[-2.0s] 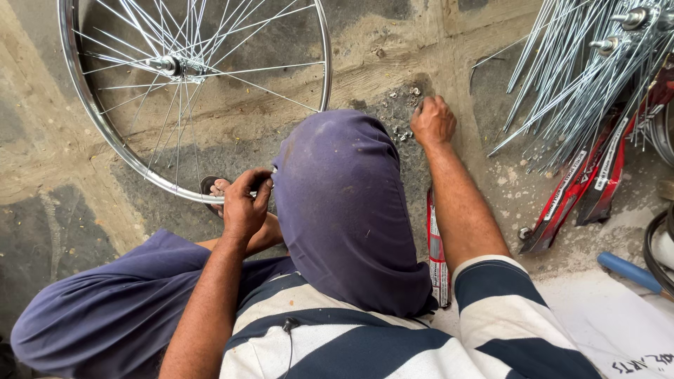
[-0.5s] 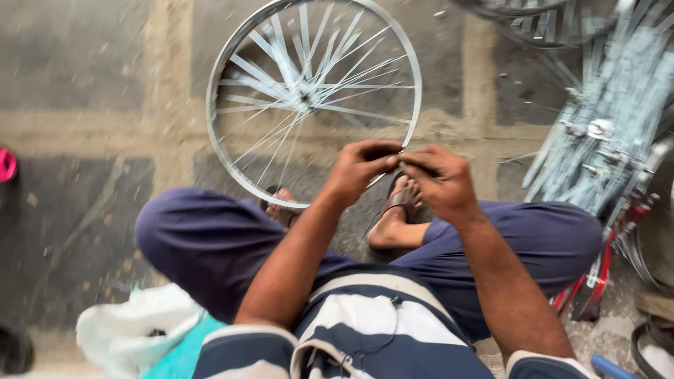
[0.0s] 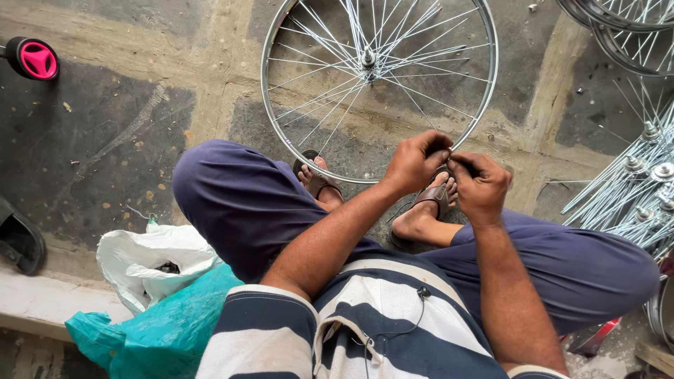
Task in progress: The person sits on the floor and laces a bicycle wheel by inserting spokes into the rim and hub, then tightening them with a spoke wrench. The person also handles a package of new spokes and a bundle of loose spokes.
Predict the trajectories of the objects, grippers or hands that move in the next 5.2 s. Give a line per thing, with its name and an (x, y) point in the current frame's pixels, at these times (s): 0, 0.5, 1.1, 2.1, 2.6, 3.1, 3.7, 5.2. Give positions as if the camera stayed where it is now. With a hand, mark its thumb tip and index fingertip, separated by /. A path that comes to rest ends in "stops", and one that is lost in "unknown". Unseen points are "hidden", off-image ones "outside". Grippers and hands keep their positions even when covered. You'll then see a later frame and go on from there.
silver spoked bicycle wheel: (373, 67) (375, 64) (379, 54) (368, 58) (365, 53) (365, 58) (363, 58) (364, 64)
left hand: (445, 152)/(449, 142) (440, 155)/(443, 148) (427, 136)/(426, 127) (381, 113)/(381, 116) (340, 59)/(343, 56) (343, 58)/(341, 57) (324, 69)/(322, 69) (414, 138)/(408, 135)
right hand: (455, 161)/(457, 155) (449, 162)/(451, 156) (440, 160)/(443, 153) (419, 158)/(420, 154) (423, 154)/(424, 151) stops

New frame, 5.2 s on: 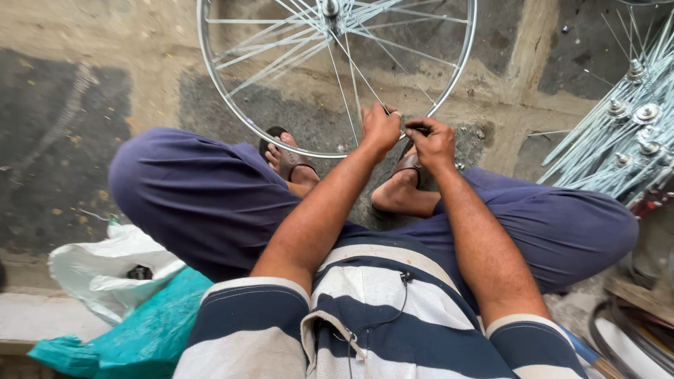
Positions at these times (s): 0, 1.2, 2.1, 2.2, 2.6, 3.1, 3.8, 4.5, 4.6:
silver spoked bicycle wheel: (333, 26) (330, 39) (332, 22) (336, 23) (343, 26) (340, 36) (340, 33) (354, 26) (368, 31)
small metal spoke nipple: hidden hidden hidden hidden hidden hidden (452, 151) (460, 124) (455, 122)
left hand: (395, 113)/(388, 109) (405, 116)/(399, 124) (409, 118)/(400, 118) (413, 122)/(407, 122) (410, 120)/(398, 122) (417, 117)/(406, 120) (416, 119)/(408, 115) (393, 110)/(393, 96) (392, 108)/(375, 86)
right hand: (410, 132)/(410, 124) (411, 134)/(425, 131) (572, 110)/(587, 94) (537, 124)/(547, 115) (479, 143)/(480, 138) (477, 154)/(478, 147) (457, 144)/(458, 145) (464, 126)/(469, 120) (462, 123)/(466, 116)

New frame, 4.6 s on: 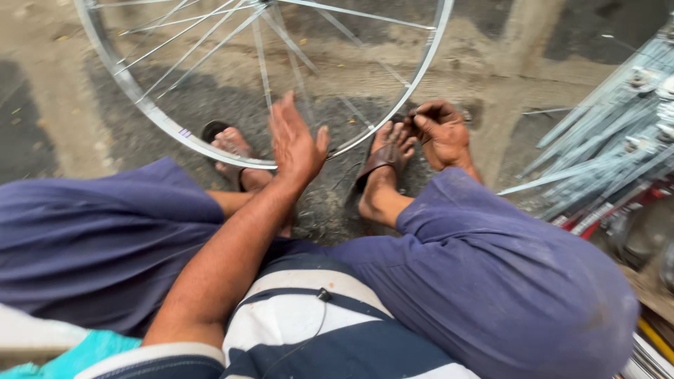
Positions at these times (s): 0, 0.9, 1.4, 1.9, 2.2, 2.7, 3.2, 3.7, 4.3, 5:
silver spoked bicycle wheel: (263, 19) (249, 54) (245, 39) (242, 14) (241, 29) (232, 46) (232, 45) (234, 40) (242, 8) (240, 2)
small metal spoke nipple: (413, 116) (368, 133) hidden hidden hidden hidden hidden hidden hidden hidden
left hand: (320, 121)/(291, 97) (359, 116)/(354, 111) (364, 124)/(363, 119) (358, 119)/(344, 122) (356, 122)/(339, 126) (354, 121)/(348, 119) (359, 122)/(357, 119) (358, 117)/(347, 121) (357, 119)/(352, 118) (198, 83)/(197, 77)
right hand: (422, 116)/(426, 108) (371, 129)/(386, 128) (371, 129)/(383, 121) (455, 129)/(462, 125) (446, 125)/(453, 126) (435, 149)/(437, 143) (421, 147)/(423, 141) (438, 139)/(437, 139) (426, 133)/(425, 128) (387, 121)/(380, 110)

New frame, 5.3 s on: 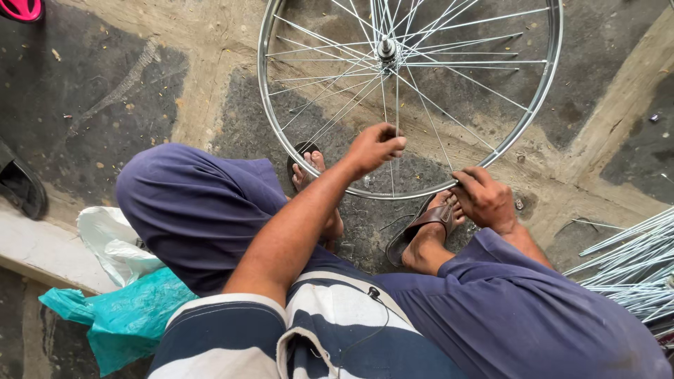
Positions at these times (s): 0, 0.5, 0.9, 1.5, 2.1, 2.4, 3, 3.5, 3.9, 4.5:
silver spoked bicycle wheel: (398, 57) (396, 58) (395, 57) (392, 61) (391, 70) (390, 80) (383, 86) (385, 84) (380, 76) (382, 71)
left hand: (405, 138)/(402, 135) (366, 80)/(369, 88) (348, 57)/(356, 55) (382, 126)/(384, 133) (424, 172)/(414, 162) (420, 184)/(407, 178) (443, 177)/(440, 179) (443, 177)/(439, 181) (441, 180)/(441, 180) (444, 180)/(434, 180)
right hand: (452, 189)/(455, 173) (462, 189)/(465, 172) (462, 190)/(465, 172) (461, 189)/(465, 171) (467, 186)/(467, 170) (476, 174)/(474, 167) (455, 197)/(464, 193) (453, 193)/(468, 197) (448, 190)/(465, 189) (519, 218)/(526, 216)

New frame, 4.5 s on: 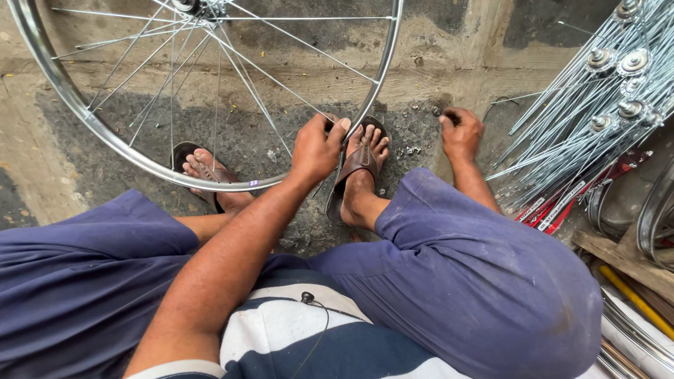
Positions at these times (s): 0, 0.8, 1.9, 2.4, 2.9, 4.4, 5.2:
silver spoked bicycle wheel: (204, 25) (205, 32) (204, 77) (232, 54) (227, 47) (233, 64) (225, 54)
small metal spoke nipple: hidden hidden hidden hidden (396, 116) (352, 140) hidden
left hand: (345, 123)/(337, 126) (341, 122)/(331, 126) (340, 120)/(330, 126) (305, 137)/(277, 121) (310, 130)/(299, 125) (340, 119)/(332, 114) (351, 118)/(351, 104)
right hand: (443, 117)/(449, 111) (434, 112)/(436, 108) (403, 158)/(403, 155) (411, 146)/(410, 144) (401, 118)/(399, 107) (357, 138)/(370, 135) (361, 127)/(374, 123)

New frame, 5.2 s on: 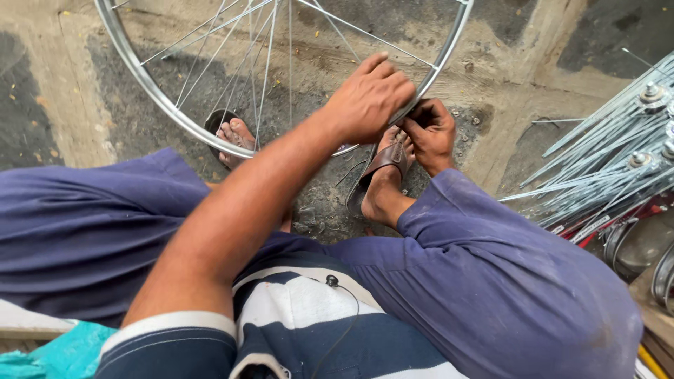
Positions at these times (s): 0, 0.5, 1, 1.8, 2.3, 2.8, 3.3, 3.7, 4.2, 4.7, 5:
silver spoked bicycle wheel: (284, 19) outside outside (278, 3) outside outside outside outside outside outside outside
left hand: (397, 105)/(402, 91) (398, 112)/(400, 94) (392, 105)/(400, 92) (388, 109)/(399, 92) (388, 106)/(403, 93) (400, 114)/(412, 94) (316, 49)/(314, 38) (285, 72)/(278, 70) (268, 15)/(275, 19) outside outside
right hand: (401, 119)/(414, 117) (396, 125)/(409, 119) (458, 116)/(465, 110) (480, 142)/(483, 134) (462, 161)/(460, 159) (452, 153)/(452, 150) (462, 141)/(463, 138) (451, 106)/(450, 89) (409, 116)/(402, 113) (407, 126)/(402, 120) (413, 115)/(408, 108)

